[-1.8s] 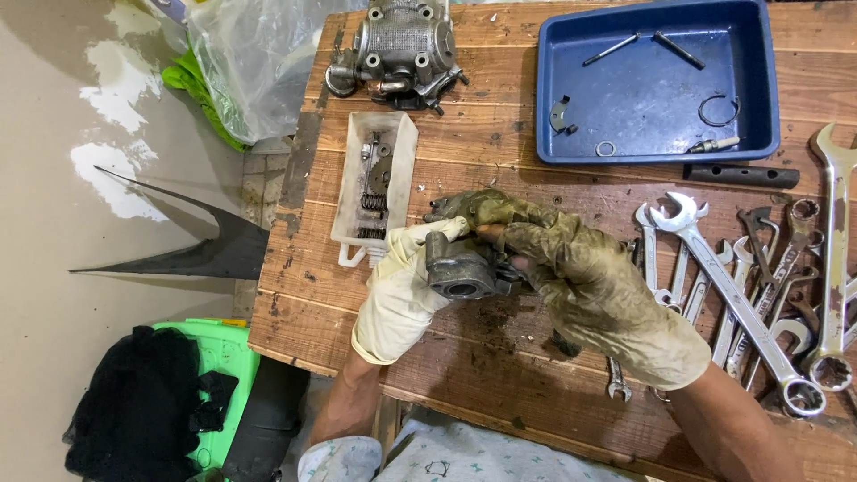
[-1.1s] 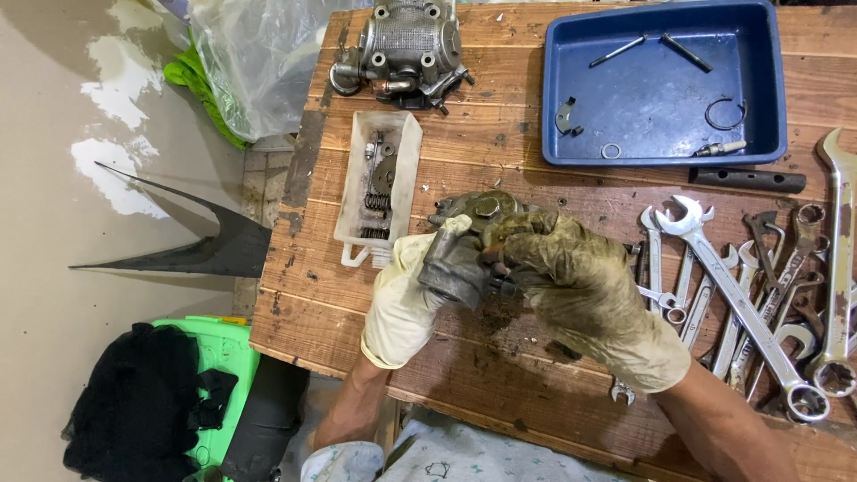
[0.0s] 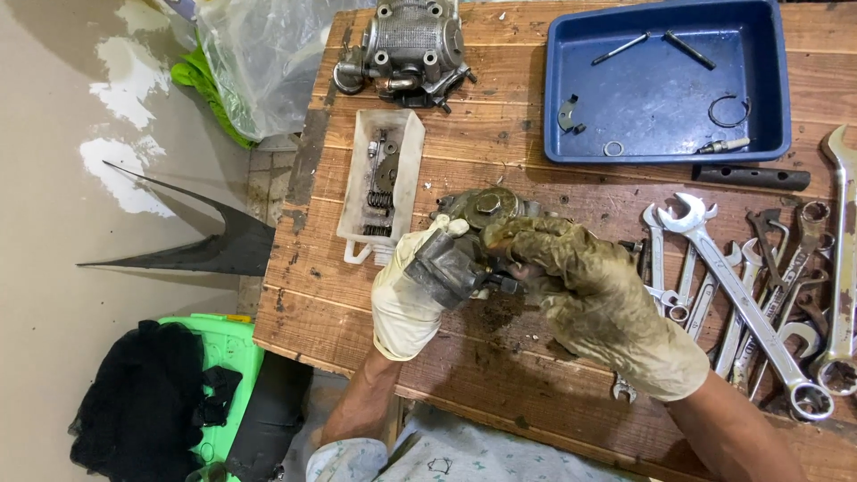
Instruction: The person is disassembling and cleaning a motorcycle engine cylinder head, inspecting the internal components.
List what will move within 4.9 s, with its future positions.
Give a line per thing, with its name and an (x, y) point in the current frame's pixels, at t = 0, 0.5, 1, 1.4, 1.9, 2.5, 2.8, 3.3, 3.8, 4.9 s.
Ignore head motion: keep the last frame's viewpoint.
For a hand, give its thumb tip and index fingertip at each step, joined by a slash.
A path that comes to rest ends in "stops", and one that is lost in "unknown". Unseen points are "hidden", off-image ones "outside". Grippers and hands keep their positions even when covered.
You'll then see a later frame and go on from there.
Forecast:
grey metal intake manifold with black rubber collar: (447, 266) (437, 265) (457, 265) (454, 269) (461, 272) (457, 277) (458, 281) (444, 274) stops
left hand: (442, 260)/(444, 231) (455, 261)/(441, 212) (474, 296)/(440, 214) (463, 298)/(394, 212) (477, 278)/(441, 220) (476, 274)/(459, 234) (458, 275)/(454, 246) (460, 267)/(439, 220) (489, 305)/(422, 224) (473, 298)/(408, 232)
right hand: (519, 274)/(501, 239) (529, 266)/(510, 241) (502, 300)/(494, 233) (472, 319)/(498, 249) (460, 320)/(468, 261) (559, 258)/(552, 227) (532, 266)/(497, 229) (485, 241)/(457, 221) (479, 265)/(466, 237) (599, 287)/(585, 250)

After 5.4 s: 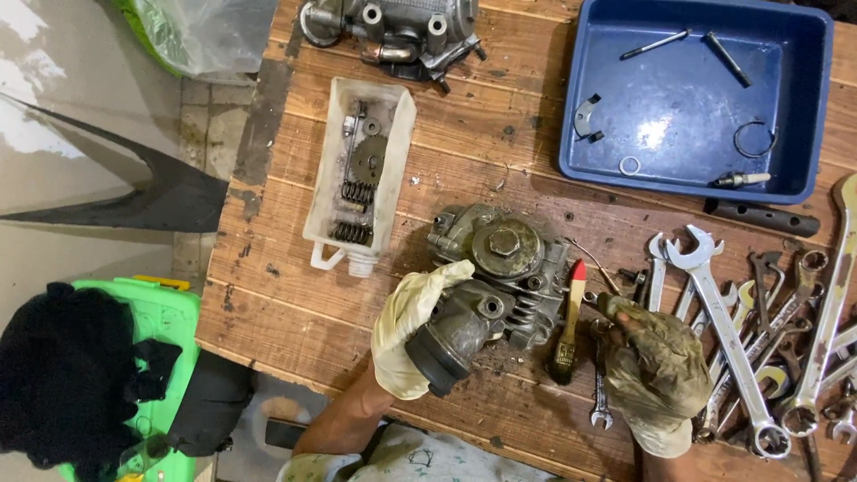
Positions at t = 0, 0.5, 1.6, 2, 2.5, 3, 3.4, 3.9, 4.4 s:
grey metal intake manifold with black rubber collar: (455, 335) (458, 337) (468, 332) (474, 337) (451, 338) (451, 338) (456, 337) (460, 329) (444, 316)
left hand: (473, 341)/(406, 282) (482, 325)/(423, 276) (477, 334)/(437, 295) (500, 350)/(441, 301) (486, 356)/(446, 291) (490, 357)/(463, 295) (509, 360)/(473, 278) (511, 320)/(476, 261) (402, 275)/(370, 239)
right hand: (638, 341)/(612, 303) (650, 355)/(623, 325) (636, 345)/(629, 326) (620, 336)/(616, 317) (613, 335)/(619, 317) (619, 332)/(611, 317) (685, 351)/(647, 310) (713, 103)/(712, 86) (689, 50)/(698, 36)

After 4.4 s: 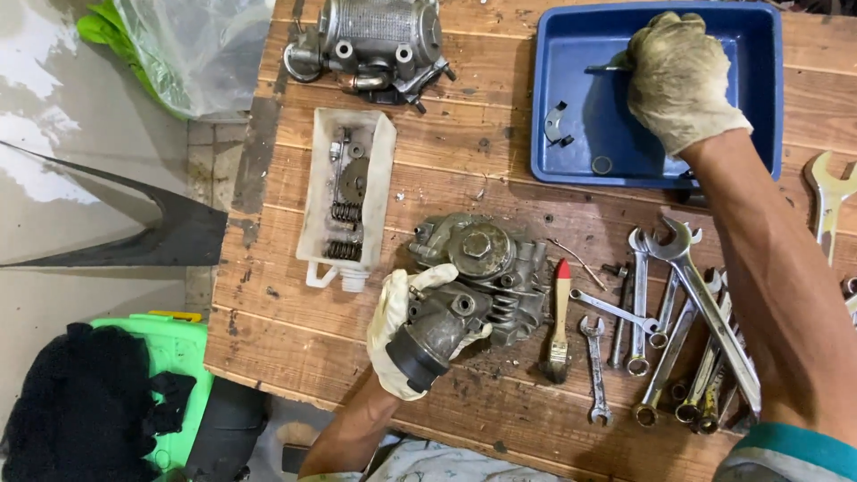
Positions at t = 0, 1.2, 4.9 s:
grey metal intake manifold with black rubber collar: (434, 335) (441, 300) (439, 346)
left hand: (392, 298)/(358, 266) (401, 291)/(370, 263) (477, 341)/(421, 294)
right hand: (641, 66)/(648, 53) (477, 305)/(458, 308) (435, 328)/(479, 325)

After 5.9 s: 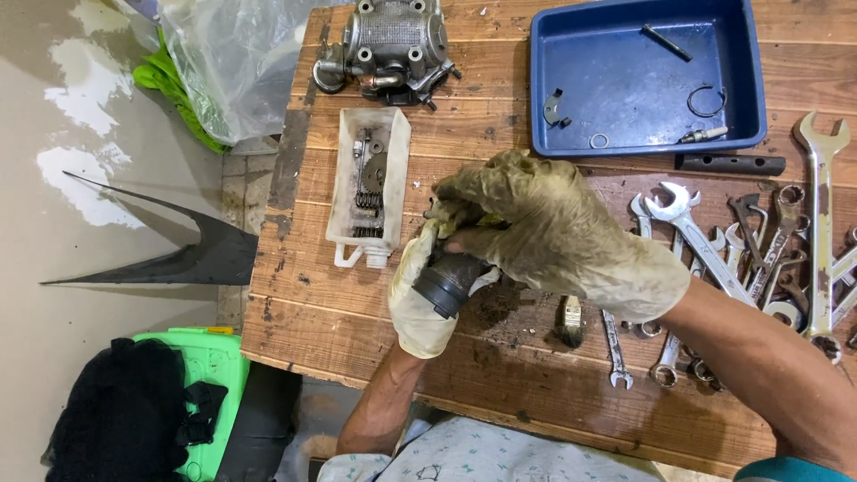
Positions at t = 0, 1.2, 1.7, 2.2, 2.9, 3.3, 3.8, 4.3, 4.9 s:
left hand: (480, 274)/(432, 230) (480, 276)/(431, 228) (448, 263)/(428, 226) (465, 268)/(431, 229) (448, 267)/(433, 230) (475, 273)/(431, 224) (458, 264)/(429, 229) (477, 273)/(428, 228) (469, 271)/(430, 225)
right hand: (455, 241)/(443, 183) (456, 246)/(449, 200) (455, 250)/(448, 191) (461, 247)/(451, 201) (473, 228)/(459, 199) (454, 231)/(453, 200) (463, 240)/(452, 201) (456, 237)/(458, 199) (461, 226)/(456, 185)

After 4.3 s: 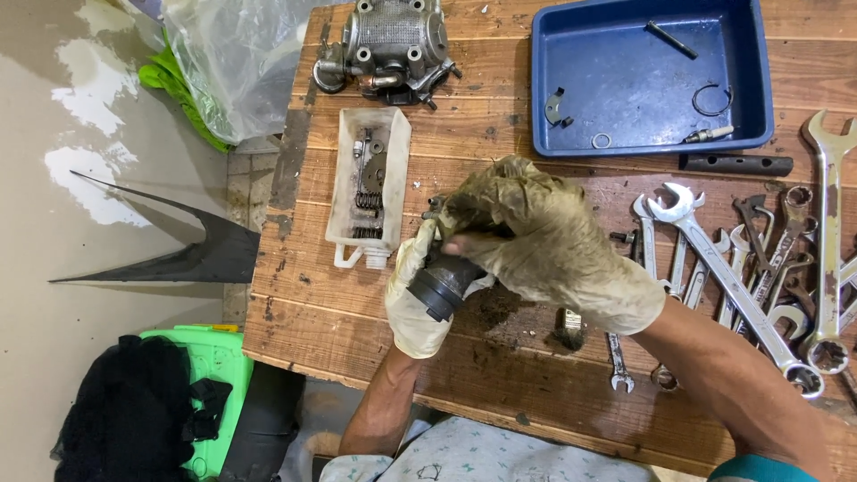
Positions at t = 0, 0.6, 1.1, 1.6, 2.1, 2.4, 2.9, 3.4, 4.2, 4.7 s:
left hand: (475, 277)/(425, 231) (466, 274)/(426, 228) (467, 281)/(425, 229) (472, 273)/(427, 227) (460, 264)/(425, 226) (467, 271)/(425, 227) (441, 264)/(423, 232) (463, 269)/(425, 233) stops
right hand: (451, 242)/(453, 203) (454, 231)/(451, 189) (440, 244)/(444, 198) (450, 250)/(439, 199) (454, 247)/(446, 205) (446, 252)/(453, 203) (453, 248)/(445, 203) (455, 247)/(448, 205) (446, 250)/(446, 214) (444, 258)/(441, 225)

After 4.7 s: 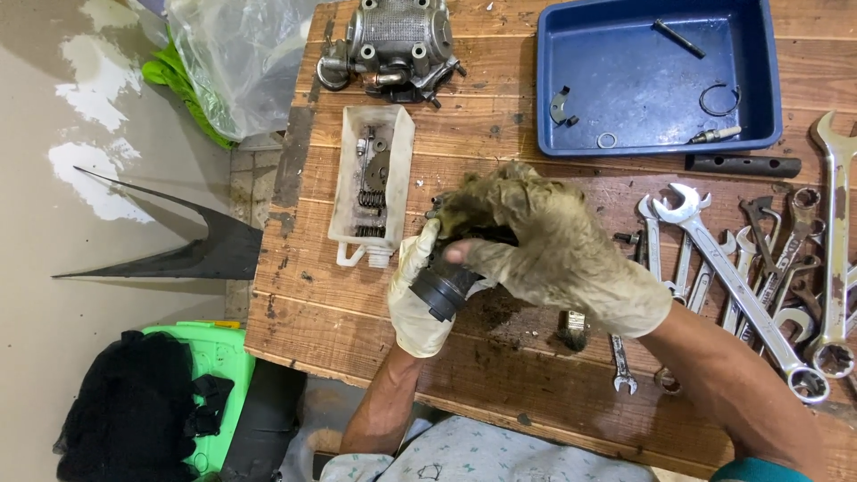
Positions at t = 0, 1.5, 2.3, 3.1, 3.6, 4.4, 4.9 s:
left hand: (469, 270)/(430, 230) (466, 278)/(422, 231) (467, 269)/(421, 229) (468, 265)/(434, 253) (439, 264)/(427, 235) (463, 266)/(420, 235) (465, 262)/(422, 235)
right hand: (447, 257)/(445, 224) (460, 249)/(451, 217) (448, 256)/(465, 208) (458, 247)/(459, 213) (459, 254)/(472, 208) (466, 253)/(462, 210) (462, 246)/(462, 213)

